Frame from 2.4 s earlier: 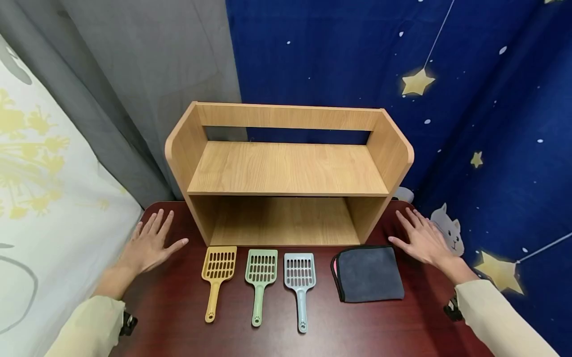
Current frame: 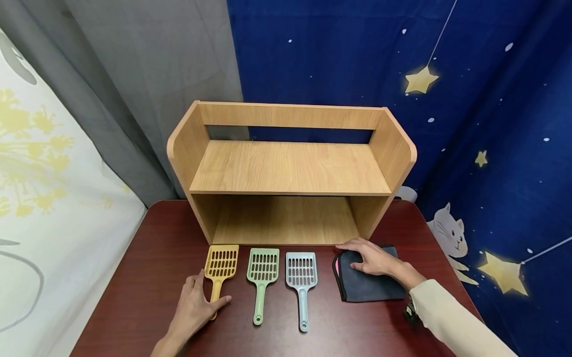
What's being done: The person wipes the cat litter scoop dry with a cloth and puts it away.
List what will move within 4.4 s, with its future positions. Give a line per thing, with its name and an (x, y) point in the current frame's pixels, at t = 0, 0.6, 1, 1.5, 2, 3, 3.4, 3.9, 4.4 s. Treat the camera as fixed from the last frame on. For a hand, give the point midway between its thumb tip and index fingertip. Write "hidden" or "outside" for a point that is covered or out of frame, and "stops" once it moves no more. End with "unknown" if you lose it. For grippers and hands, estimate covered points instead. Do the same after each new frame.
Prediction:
yellow litter scoop: (220, 271) (221, 270) (221, 268) (222, 263) (238, 252) (275, 239) (287, 244) (296, 248) (300, 249)
dark gray and pink cloth: (370, 275) (369, 276) (371, 276) (375, 275) (379, 266) (360, 259) (354, 251) (346, 239) (323, 228)
left hand: (209, 285) (205, 285) (203, 283) (204, 276) (218, 268) (251, 246) (262, 247) (271, 249) (276, 249)
right hand: (339, 256) (338, 259) (341, 258) (351, 254) (358, 242) (356, 231) (354, 225) (344, 221) (324, 219)

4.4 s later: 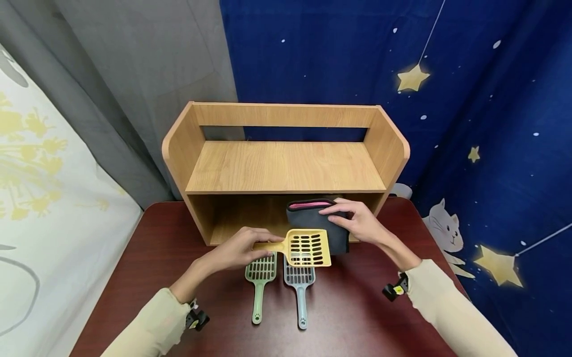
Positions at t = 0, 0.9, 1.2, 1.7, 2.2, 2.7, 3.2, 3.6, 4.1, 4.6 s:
yellow litter scoop: (298, 247) (286, 245) (295, 247) (283, 247) (281, 242) (288, 233) (293, 228) (285, 233) (293, 229) (284, 237)
dark gray and pink cloth: (320, 226) (312, 223) (297, 223) (314, 228) (328, 235) (313, 245) (289, 253) (320, 239) (286, 254) (321, 242)
left hand: (273, 248) (262, 248) (268, 250) (260, 250) (256, 247) (262, 240) (267, 238) (260, 241) (267, 239) (259, 243)
right hand: (320, 217) (311, 214) (297, 216) (311, 216) (329, 214) (324, 219) (307, 228) (331, 212) (305, 231) (329, 219)

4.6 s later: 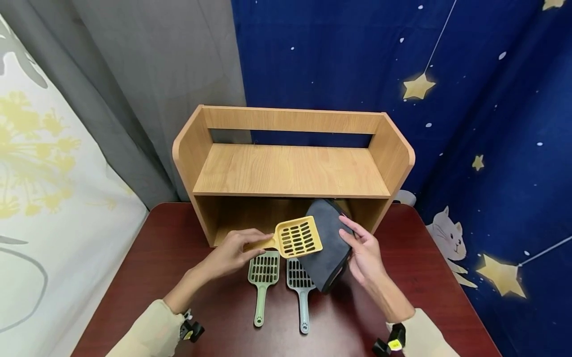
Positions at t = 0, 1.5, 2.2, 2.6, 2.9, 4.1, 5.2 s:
dark gray and pink cloth: (325, 245) (322, 245) (321, 248) (312, 252) (321, 247) (310, 257) (325, 251)
left hand: (264, 245) (270, 249) (272, 249) (278, 249) (273, 249) (278, 240) (267, 238)
right hand: (333, 223) (309, 230) (303, 231) (291, 235) (307, 225) (304, 249) (327, 238)

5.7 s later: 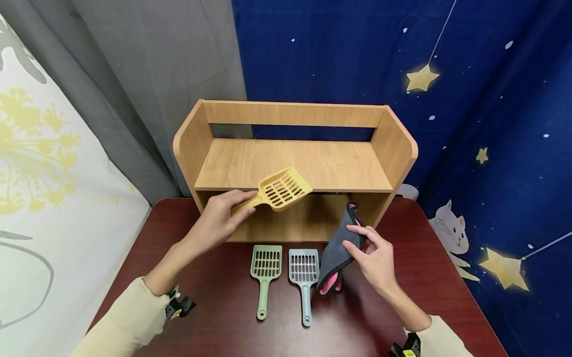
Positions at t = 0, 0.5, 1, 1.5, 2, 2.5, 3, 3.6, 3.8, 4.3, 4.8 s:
yellow litter scoop: (273, 193) (248, 160) (249, 153) (255, 151) stops
dark gray and pink cloth: (341, 251) (340, 252) (336, 253) (335, 253) (338, 250) (341, 246) (350, 244) (358, 248) (356, 249) (353, 253) (354, 254)
left hand: (250, 201) (230, 167) (237, 160) (251, 165) (237, 160) (230, 193) (234, 233) (247, 265) (250, 270) (257, 273) (253, 274)
right hand: (340, 236) (338, 240) (333, 241) (333, 241) (335, 238) (339, 236) (351, 235) (357, 237) (355, 239) (350, 241) (351, 242)

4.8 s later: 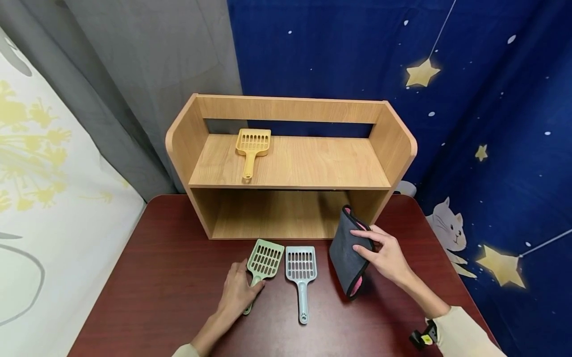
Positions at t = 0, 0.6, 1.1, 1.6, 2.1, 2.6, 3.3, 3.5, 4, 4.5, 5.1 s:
green litter scoop: (263, 266) (259, 264) (256, 259) (267, 248) (286, 258) (300, 258) (298, 257) (297, 254) (306, 255) (293, 249) (297, 236)
dark gray and pink cloth: (351, 253) (351, 253) (352, 251) (352, 244) (343, 237) (324, 236) (323, 235) (328, 234) (304, 232) (328, 236) (324, 244)
left hand: (249, 272) (245, 276) (241, 270) (250, 257) (268, 260) (282, 257) (280, 255) (278, 253) (288, 254) (274, 249) (277, 239)
right hand: (348, 241) (349, 241) (351, 239) (353, 235) (343, 227) (320, 226) (322, 229) (328, 228) (304, 226) (325, 221) (332, 223)

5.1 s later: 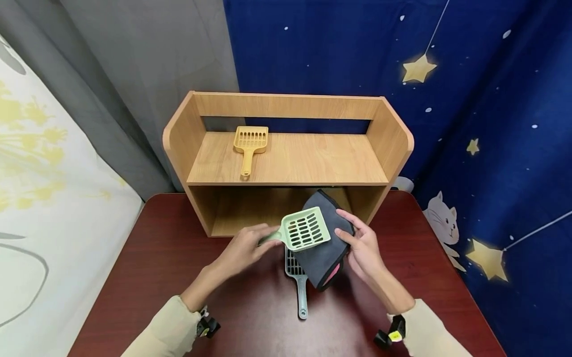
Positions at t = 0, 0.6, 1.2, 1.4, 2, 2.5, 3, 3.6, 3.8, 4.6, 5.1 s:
dark gray and pink cloth: (323, 241) (295, 251) (328, 234) (312, 242) (310, 243) (335, 234) (341, 232) (315, 240) (312, 242) (315, 241) (323, 244)
right hand: (330, 220) (310, 233) (333, 215) (322, 223) (320, 223) (341, 214) (337, 216) (292, 225) (288, 225) (290, 224) (304, 224)

